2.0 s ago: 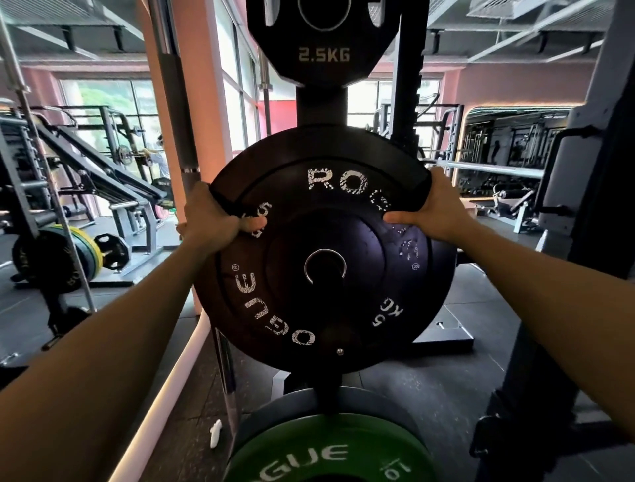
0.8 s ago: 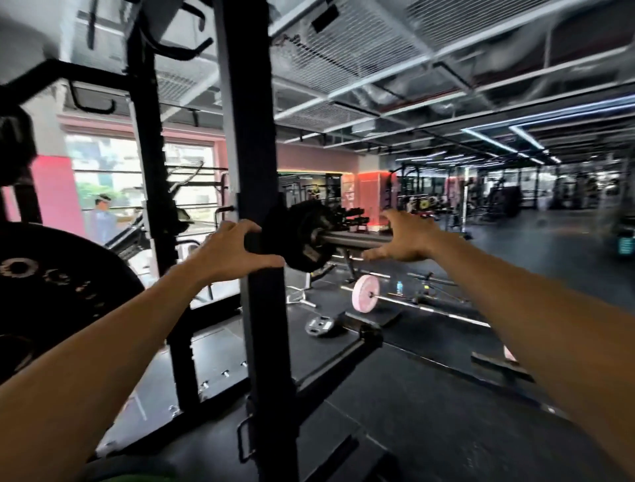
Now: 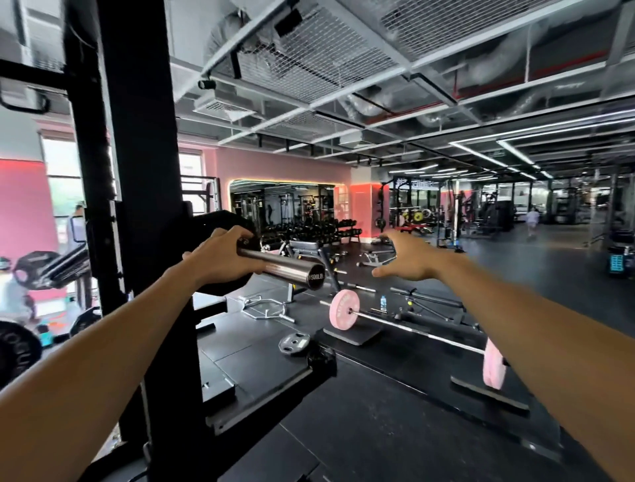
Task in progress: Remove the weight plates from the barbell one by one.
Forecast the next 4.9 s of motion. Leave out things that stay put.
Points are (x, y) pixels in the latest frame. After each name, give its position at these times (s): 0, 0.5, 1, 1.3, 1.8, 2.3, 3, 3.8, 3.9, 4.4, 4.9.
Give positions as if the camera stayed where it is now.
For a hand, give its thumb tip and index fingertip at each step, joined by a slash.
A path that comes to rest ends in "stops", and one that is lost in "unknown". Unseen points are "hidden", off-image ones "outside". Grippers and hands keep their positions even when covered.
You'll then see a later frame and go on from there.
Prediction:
black 2.5 kg Hammer Strength plate: (228, 252) (228, 252) (227, 253) (223, 253) (247, 261) (307, 278) (261, 284) outside outside outside outside
left hand: (274, 270)/(255, 240) (207, 256)/(188, 236) (205, 244)/(194, 230) (202, 261)/(189, 241) (223, 261)/(211, 257) (276, 273)/(264, 265) (207, 277)/(188, 269) unknown
right hand: (369, 271)/(378, 231) (293, 252)/(298, 230) (254, 263)/(258, 245) (249, 251)/(252, 238) (275, 249)/(275, 243) (337, 262)/(336, 255) (294, 265)/(288, 250) outside outside outside outside

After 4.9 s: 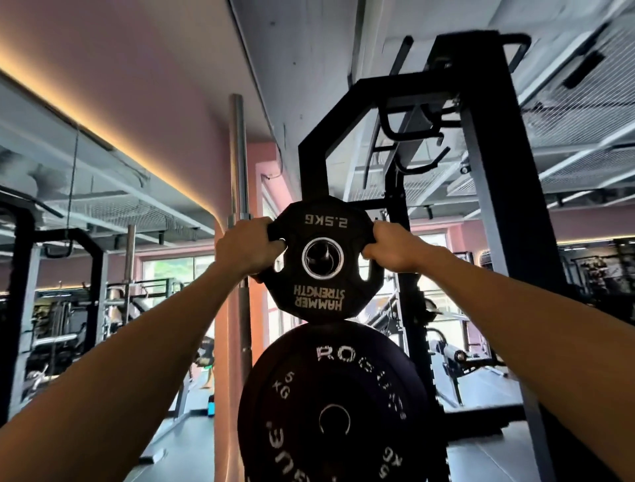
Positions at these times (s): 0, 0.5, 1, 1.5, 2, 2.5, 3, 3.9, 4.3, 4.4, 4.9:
black 2.5 kg Hammer Strength plate: (322, 258) (318, 246) (320, 258) stops
left hand: (281, 240)/(273, 235) (282, 230)/(276, 226) (293, 244)/(284, 237) (297, 256)/(291, 247) (309, 302)/(300, 274) (358, 362)/(327, 330) (475, 407)/(411, 345) outside outside outside (623, 337)/(581, 312)
right hand: (367, 251)/(374, 254) (355, 242)/(357, 243) (349, 249)/(354, 235) (348, 253)/(355, 237) (356, 302)/(365, 266) (395, 355)/(400, 310) (531, 384)/(530, 315) outside outside outside outside

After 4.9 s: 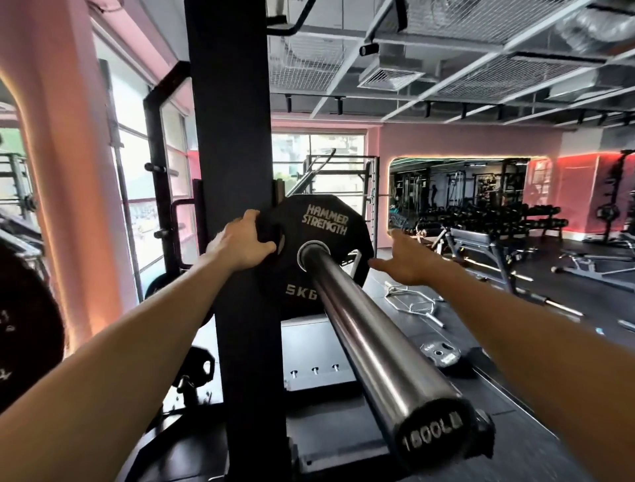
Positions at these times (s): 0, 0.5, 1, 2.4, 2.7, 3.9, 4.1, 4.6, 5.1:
black 5 kg Hammer Strength plate: (314, 255) (313, 255) (328, 277) hidden hidden outside outside outside outside
left hand: (276, 244)/(259, 215) (270, 237)/(255, 230) (268, 253)/(260, 248) unknown
right hand: (365, 260)/(387, 233) (354, 250)/(361, 239) (383, 267)/(382, 259) unknown

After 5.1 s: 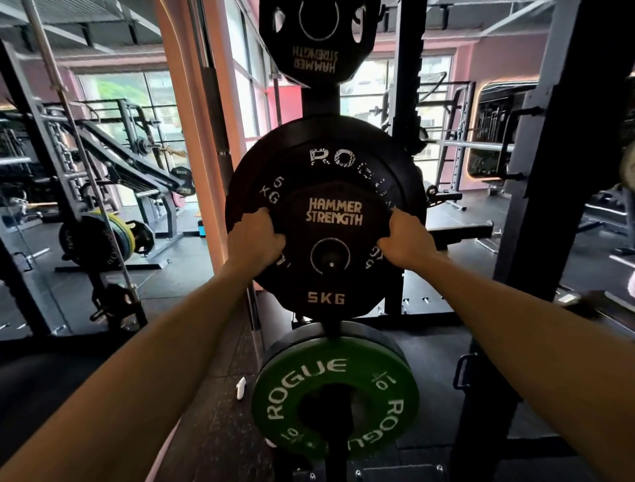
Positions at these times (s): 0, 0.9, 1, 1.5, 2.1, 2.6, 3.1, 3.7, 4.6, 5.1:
black 5 kg Hammer Strength plate: (330, 255) (327, 230) stops
small white Rogue 0.5 kg plate: (628, 165) (628, 165) (628, 165) (628, 165) (628, 165) (628, 165) (628, 165) (628, 165) outside outside
left hand: (279, 230)/(270, 219) (290, 210)/(275, 194) (291, 211)/(277, 192) (321, 193)/(300, 179) (584, 219)/(525, 181) outside outside outside outside/(630, 156) outside
right hand: (383, 240)/(389, 230) (365, 217)/(378, 195) (367, 220)/(379, 194) (385, 202)/(400, 168) outside outside outside outside outside outside

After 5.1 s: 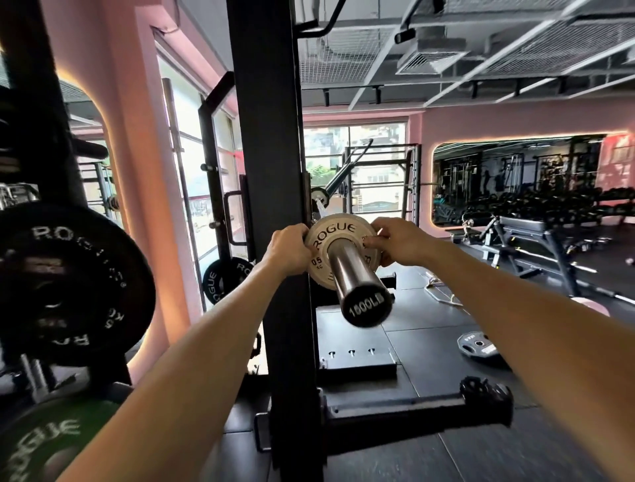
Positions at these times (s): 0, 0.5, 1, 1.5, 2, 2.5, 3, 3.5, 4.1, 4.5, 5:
small white Rogue 0.5 kg plate: (342, 251) (370, 310) (168, 340) outside outside outside outside outside outside outside outside
left hand: (311, 248)/(311, 246) (305, 304)/(310, 302) (34, 351)/(59, 327) outside outside outside outside outside outside outside outside
right hand: (365, 242)/(367, 241) (413, 288)/(412, 285) (207, 318)/(219, 308) outside outside outside outside outside outside outside (10, 130)/(22, 142)

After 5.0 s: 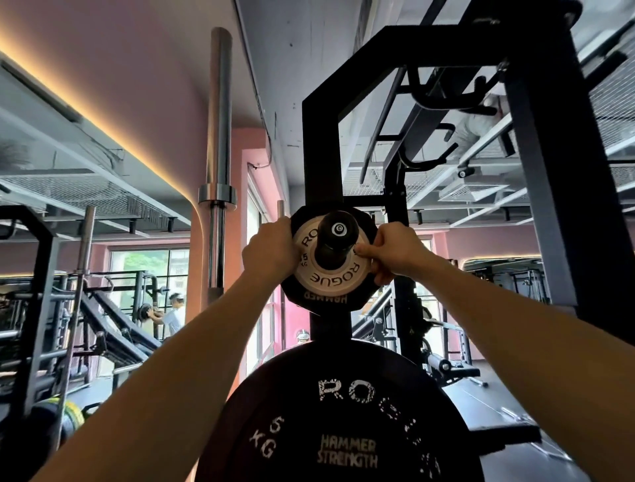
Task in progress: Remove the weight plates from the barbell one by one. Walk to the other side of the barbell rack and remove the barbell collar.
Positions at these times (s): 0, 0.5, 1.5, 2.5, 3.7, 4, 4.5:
left hand: (298, 241)/(288, 234) (307, 266)/(296, 257) unknown
right hand: (357, 251)/(375, 265) (361, 270)/(376, 269) unknown

